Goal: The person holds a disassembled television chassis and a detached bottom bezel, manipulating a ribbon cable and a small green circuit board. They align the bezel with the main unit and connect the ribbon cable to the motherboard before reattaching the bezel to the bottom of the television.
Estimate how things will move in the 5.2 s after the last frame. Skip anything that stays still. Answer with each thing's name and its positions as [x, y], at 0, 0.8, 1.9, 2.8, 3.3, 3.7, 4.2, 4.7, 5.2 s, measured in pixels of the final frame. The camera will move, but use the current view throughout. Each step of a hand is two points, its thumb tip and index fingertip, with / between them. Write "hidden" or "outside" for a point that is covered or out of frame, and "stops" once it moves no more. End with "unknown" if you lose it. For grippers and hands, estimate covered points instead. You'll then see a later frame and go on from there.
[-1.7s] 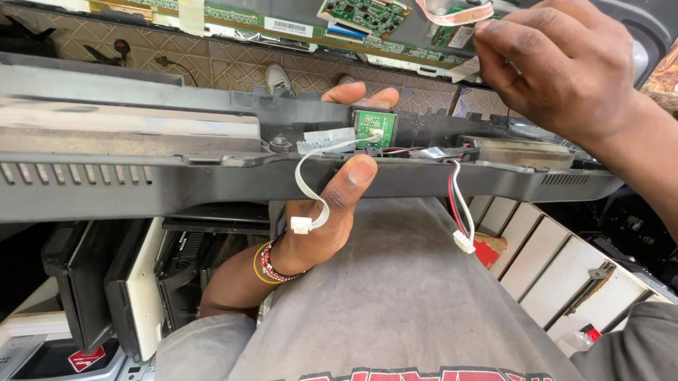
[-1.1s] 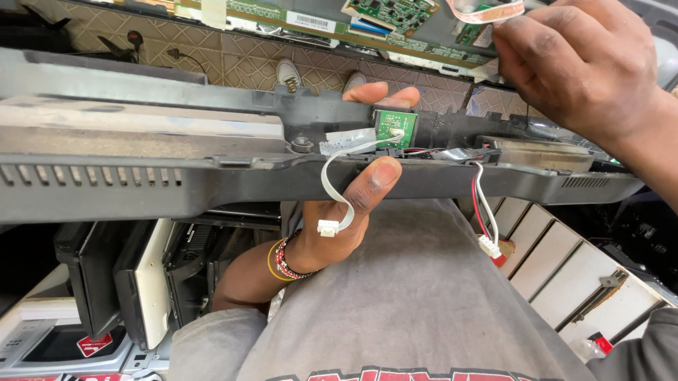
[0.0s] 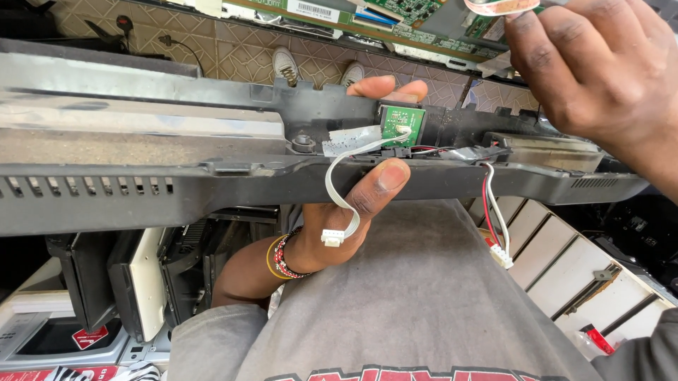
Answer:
left hand: [395, 165]/[395, 100] [393, 165]/[383, 88] [387, 160]/[378, 86] [386, 160]/[378, 87] [387, 161]/[378, 86] [389, 159]/[384, 94] [387, 158]/[377, 85] [387, 160]/[383, 94] [389, 162]/[387, 100]
right hand: [515, 34]/[520, 13] [510, 25]/[520, 9] [506, 31]/[511, 17] [509, 21]/[515, 13] [509, 17]/[513, 13] [508, 18]/[519, 14] [504, 20]/[521, 16] [502, 22]/[521, 12] [505, 28]/[525, 24]

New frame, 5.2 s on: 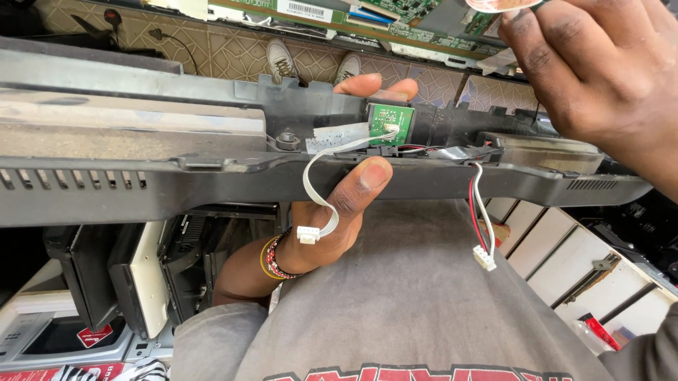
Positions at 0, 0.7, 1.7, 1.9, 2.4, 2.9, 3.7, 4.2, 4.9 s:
long dark grey plastic TV bezel: [320, 180] [323, 175] [368, 117] [374, 72] outside outside outside outside outside
small green circuit board with orange-white ribbon cable: [504, 6] [506, 5] outside stops
left hand: [383, 164]/[380, 97] [386, 157]/[376, 79] [376, 119]/[401, 34] [400, 125]/[385, 184] [386, 145]/[388, 99] [358, 119]/[345, 39] [363, 131]/[325, 35] [361, 131]/[325, 35] [255, 87]/[242, 30]
right hand: [504, 17]/[525, 12] [505, 17]/[524, 9] [617, 176]/outside [672, 144]/outside [628, 135]/outside [600, 124]/outside [600, 125]/outside [601, 113]/outside [592, 108]/outside

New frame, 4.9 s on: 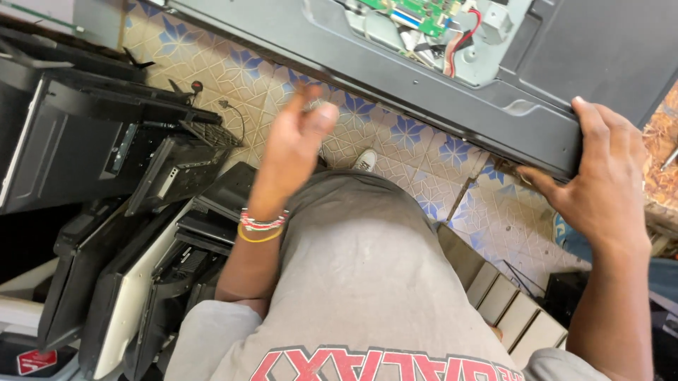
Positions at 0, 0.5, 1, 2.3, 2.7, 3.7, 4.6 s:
long dark grey plastic TV bezel: [366, 61] [366, 69] [374, 67] [492, 96] [500, 94] [431, 106] [393, 82]
left hand: [327, 108]/[322, 88] [258, 44]/[275, 56] [273, 48]/[284, 47] [586, 178]/[613, 125] [606, 178]/[602, 121] [371, 114]/[371, 100] [233, 53]/[214, 43]
right hand: [524, 173]/[578, 102] [527, 166]/[573, 118] [545, 183]/[627, 107] [616, 193]/[583, 201] [607, 190]/[579, 199] [557, 183]/[586, 151] [505, 180]/[548, 111]

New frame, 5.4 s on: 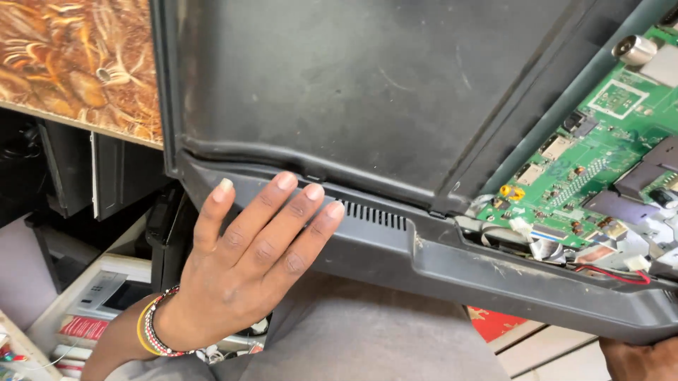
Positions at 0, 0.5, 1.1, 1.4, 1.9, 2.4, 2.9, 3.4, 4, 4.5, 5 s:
long dark grey plastic TV bezel: [519, 291] [519, 274] [527, 282] [576, 297] [575, 295] [566, 292] [549, 288] [552, 286] [500, 274] [487, 269] [505, 275]
left hand: [314, 231]/[332, 210] [318, 193]/[338, 192] [329, 186]/[350, 189] [312, 191]/[337, 188] [309, 186]/[332, 198] [309, 191]/[327, 203] [310, 198]/[322, 200] [300, 180]/[321, 193] [331, 236]/[325, 181] [531, 358]/[566, 305] [516, 308]/[588, 279]

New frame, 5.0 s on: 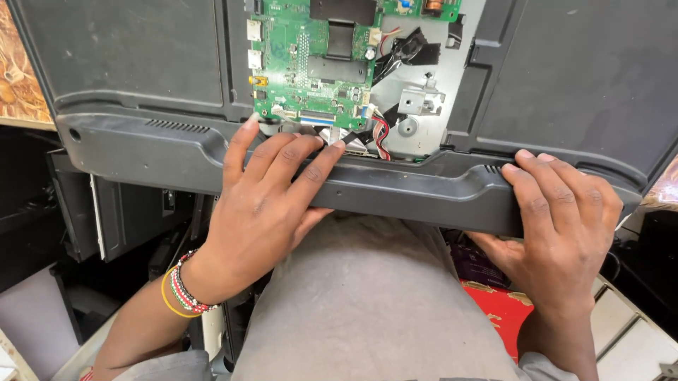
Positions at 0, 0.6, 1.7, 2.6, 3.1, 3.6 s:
long dark grey plastic TV bezel: [334, 188] [329, 188] [330, 190] [329, 191] [311, 175] [320, 161]
left hand: [330, 208]/[335, 145] [320, 212]/[312, 146] [329, 213]/[312, 148] [348, 223]/[323, 142] [429, 200]/[454, 164] [448, 182]/[458, 163]
right hand: [459, 207]/[507, 171] [453, 216]/[507, 175] [458, 213]/[504, 163] [463, 211]/[502, 164] [481, 208]/[517, 158] [499, 204]/[514, 159]

